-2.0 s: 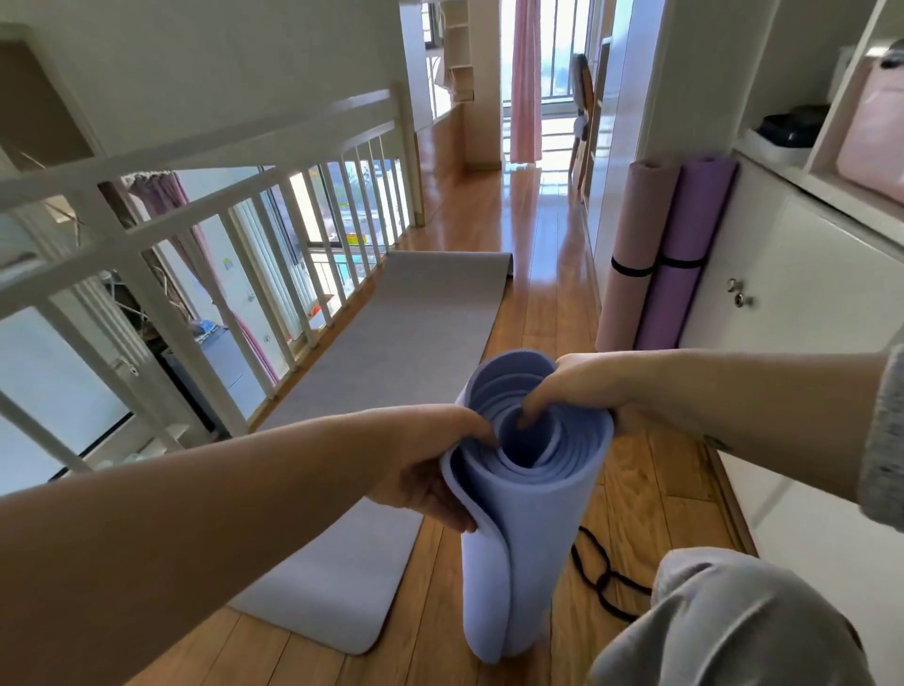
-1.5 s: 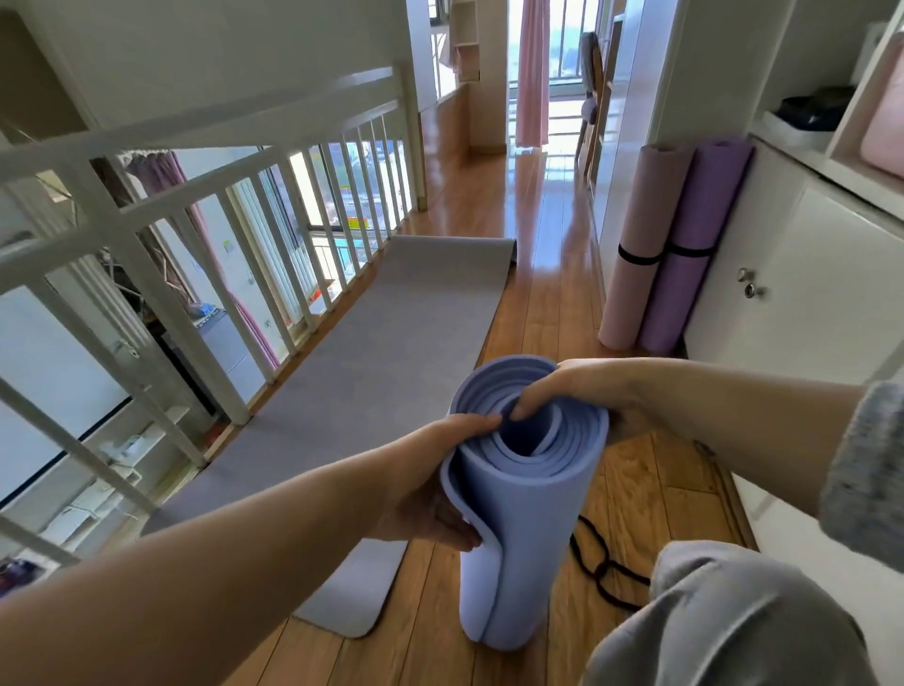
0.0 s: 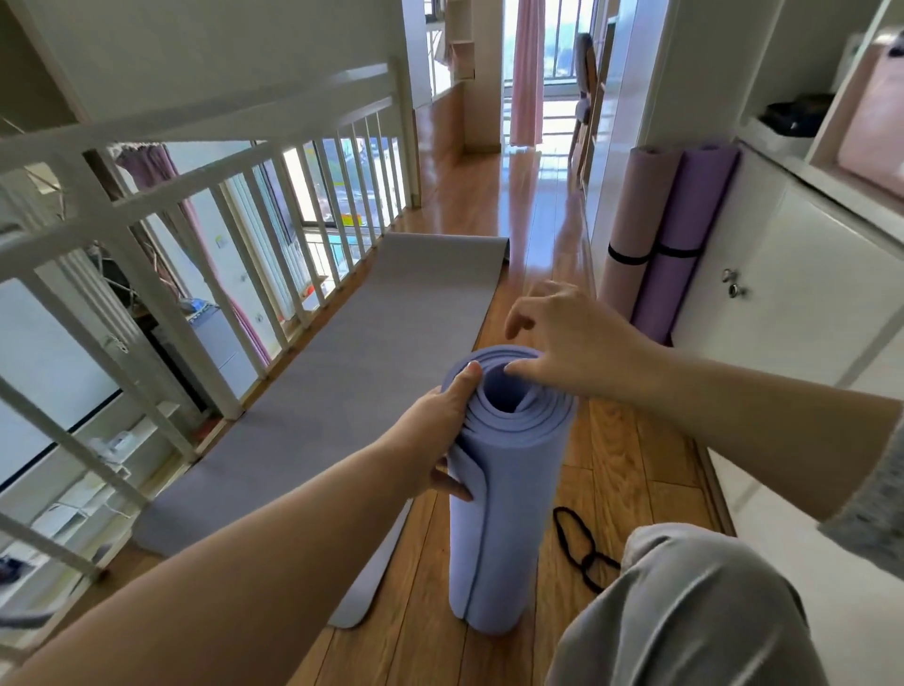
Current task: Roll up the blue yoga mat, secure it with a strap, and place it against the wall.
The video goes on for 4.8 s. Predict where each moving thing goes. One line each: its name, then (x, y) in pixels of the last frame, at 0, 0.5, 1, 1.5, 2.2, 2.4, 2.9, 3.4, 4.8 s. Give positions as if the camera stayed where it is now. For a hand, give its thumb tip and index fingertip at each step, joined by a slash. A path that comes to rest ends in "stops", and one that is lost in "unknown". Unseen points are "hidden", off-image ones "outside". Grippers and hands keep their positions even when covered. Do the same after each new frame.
blue yoga mat: (504, 495) (509, 504) (501, 500) (500, 495) (491, 491) (498, 502) (506, 512) (517, 510) (487, 366)
left hand: (481, 364)/(477, 398) (480, 372)/(478, 408) (478, 358)/(473, 395) (483, 367)/(477, 392) (473, 354)/(470, 396) (477, 358)/(473, 402) (509, 366)/(489, 399) (529, 377)/(504, 391) (488, 412)/(477, 386)
right hand: (494, 364)/(500, 328) (517, 393)/(532, 379) (530, 366)/(507, 371) (526, 404)/(508, 402) (485, 390)/(496, 407) (487, 401)/(497, 420) (520, 476)/(505, 436) (509, 382)/(515, 367) (507, 381)/(498, 332)

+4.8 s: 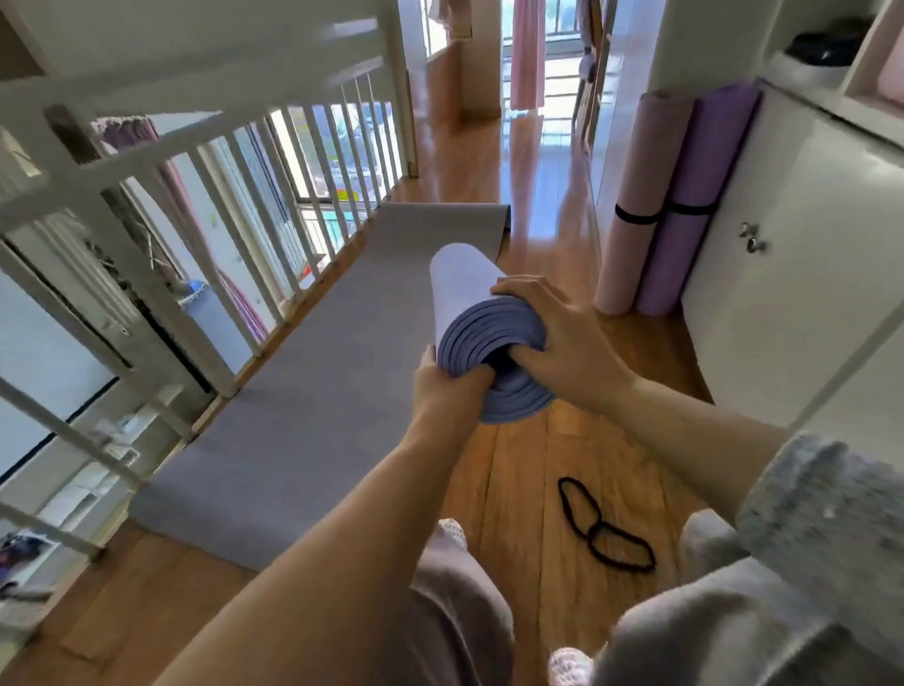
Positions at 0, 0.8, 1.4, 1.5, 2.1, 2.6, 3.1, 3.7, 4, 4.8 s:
blue yoga mat: (480, 322) (522, 386) (524, 378) (522, 375) (482, 582) (474, 677) stops
black elastic loop strap: (579, 508) (580, 496) (586, 432) (594, 395) (517, 382) (602, 596) (446, 478) (428, 490) (459, 550) (482, 637)
left hand: (484, 376)/(471, 349) (550, 445)/(508, 412) (529, 416)/(497, 390) (512, 400)/(488, 379) (473, 393)/(472, 341) (489, 491)/(500, 424) (417, 305)/(419, 321) (383, 352)/(409, 374) (355, 494)/(363, 467) (397, 601)/(425, 528)
right hand: (504, 339)/(493, 285) (572, 523)/(554, 516) (585, 424)/(578, 420) (595, 389)/(583, 386) (469, 390)/(486, 382) (459, 468)/(484, 451) (487, 305)/(476, 290) (465, 355)/(498, 398) (598, 544)/(491, 391) (572, 646)/(497, 518)

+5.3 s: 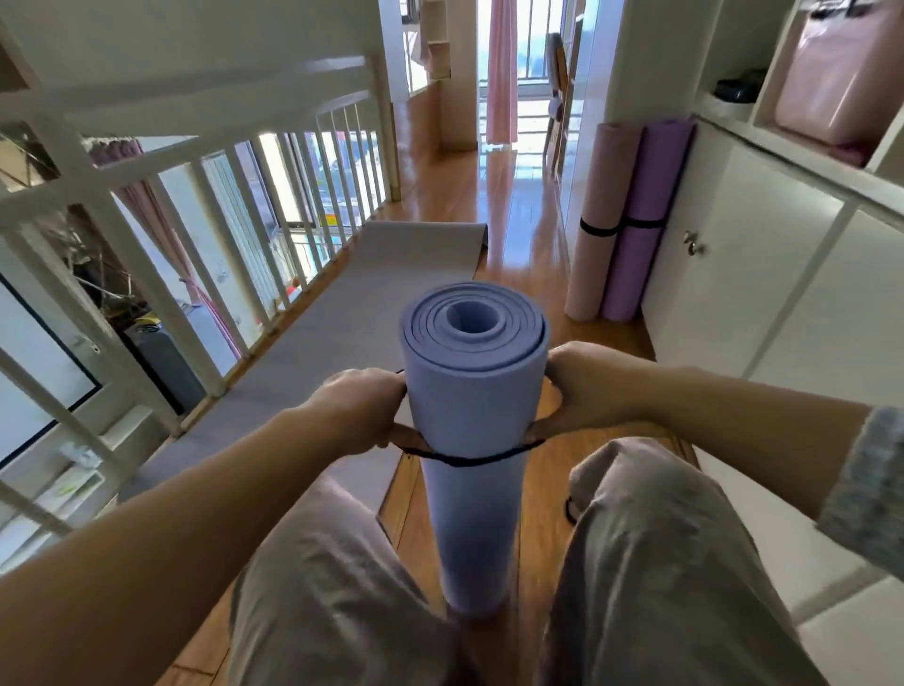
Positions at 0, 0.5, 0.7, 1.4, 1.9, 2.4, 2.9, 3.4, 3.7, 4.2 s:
blue yoga mat: (475, 453) (474, 361) (459, 343) (452, 328) (477, 322) (513, 336) (661, 195) (643, 161) (642, 194) (645, 198)
black elastic loop strap: (473, 460) (472, 381) (458, 364) (464, 394) (490, 402) (503, 411) (608, 294) (625, 233) (632, 249) (638, 242)
left hand: (399, 426)/(410, 393) (434, 368)/(432, 322) (426, 359)/(425, 316) (446, 392)/(432, 357) (472, 398)/(462, 368) (496, 225)/(498, 273) (669, 139)/(626, 138) (643, 135)/(626, 132) (645, 164)/(631, 164) (649, 159)/(636, 158)
right hand: (513, 437)/(502, 385) (507, 366)/(495, 321) (489, 350)/(484, 316) (478, 337)/(479, 355) (507, 286)/(499, 221) (534, 324)/(529, 273) (668, 218)/(674, 149) (656, 183)/(651, 139) (660, 198)/(654, 164) (659, 175)/(658, 135)

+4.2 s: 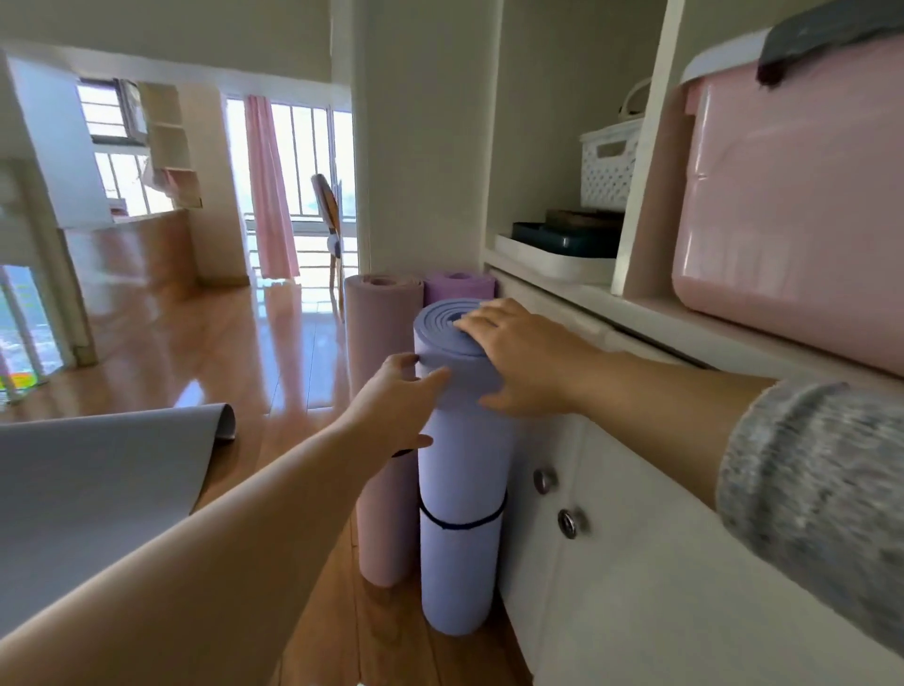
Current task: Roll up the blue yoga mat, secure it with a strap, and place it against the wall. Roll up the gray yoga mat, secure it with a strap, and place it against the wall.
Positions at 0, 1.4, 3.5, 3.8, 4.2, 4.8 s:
blue yoga mat: (462, 467) (455, 448) (463, 449) stops
black elastic loop strap: (462, 525) (456, 477) (473, 484) (468, 485) stops
left hand: (448, 364)/(421, 352) (440, 390)/(421, 360) (465, 458)/(438, 427) (453, 455)/(423, 414) (423, 452)/(396, 410) outside
right hand: (475, 392)/(453, 309) (462, 349)/(433, 288) (466, 355)/(449, 282) (459, 355)/(443, 282) (424, 375)/(418, 363) outside

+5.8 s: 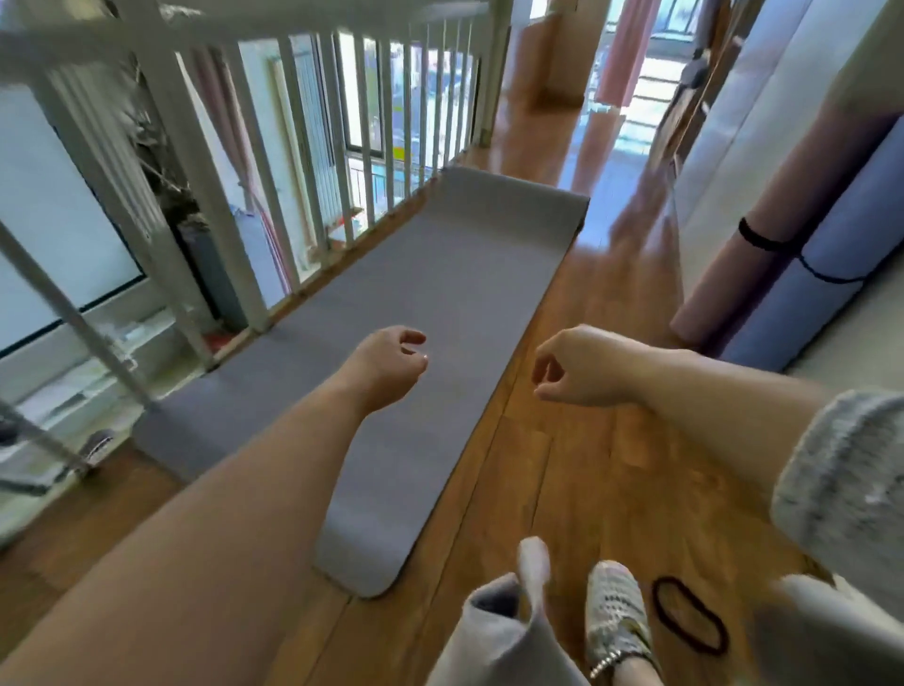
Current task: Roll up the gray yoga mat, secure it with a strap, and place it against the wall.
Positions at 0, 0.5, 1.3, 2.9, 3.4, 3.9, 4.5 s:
gray yoga mat: (388, 314) (388, 314) (384, 390) outside outside (568, 571) (490, 679)
left hand: (425, 354)/(427, 338) (430, 466)/(427, 449) (424, 493)/(416, 463) unknown
right hand: (532, 386)/(532, 383) (485, 459)/(485, 456) (483, 468)/(483, 465) outside unknown

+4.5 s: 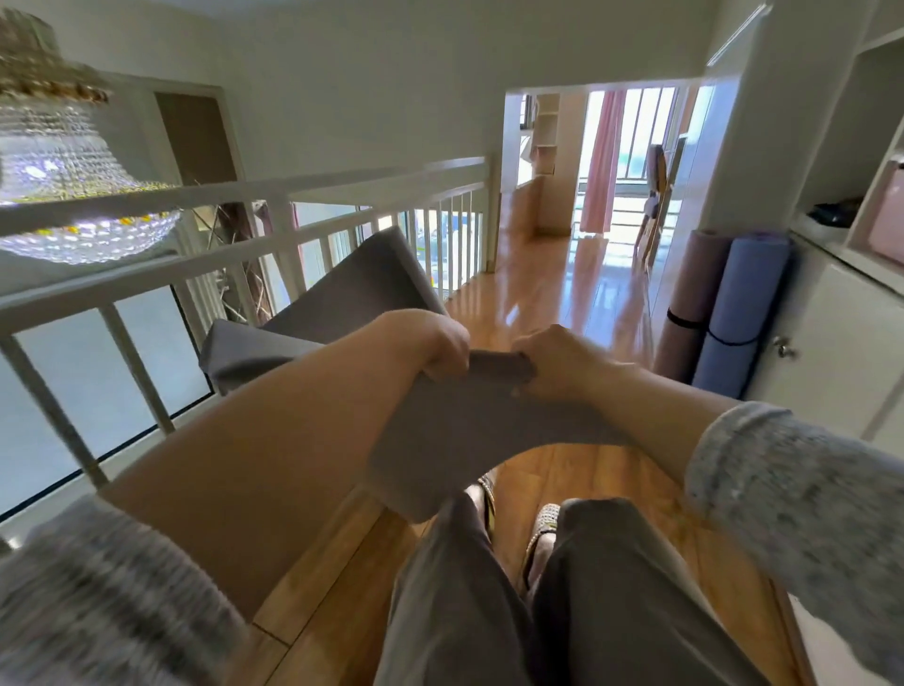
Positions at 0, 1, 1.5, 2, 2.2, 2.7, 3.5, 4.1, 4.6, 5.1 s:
gray yoga mat: (438, 403) (482, 429) (505, 395) (476, 437) (499, 461) (464, 494) (448, 483) (503, 485) (498, 458) (492, 457)
left hand: (447, 363)/(450, 368) (414, 417)/(422, 408) (462, 283)/(465, 268) (475, 364)/(483, 359) (510, 470)/(474, 442) (508, 591)/(503, 527) (464, 540)/(481, 498) (529, 565)/(526, 556) (514, 508)/(518, 520) (502, 534)/(502, 511)
right hand: (511, 384)/(510, 369) (541, 348)/(552, 341) (580, 314)/(588, 336) (593, 432)/(598, 451) (588, 468)/(595, 476) (558, 590)/(544, 542) (509, 550)/(547, 512) (557, 570)/(600, 561) (545, 509)/(572, 507) (540, 492)/(570, 509)

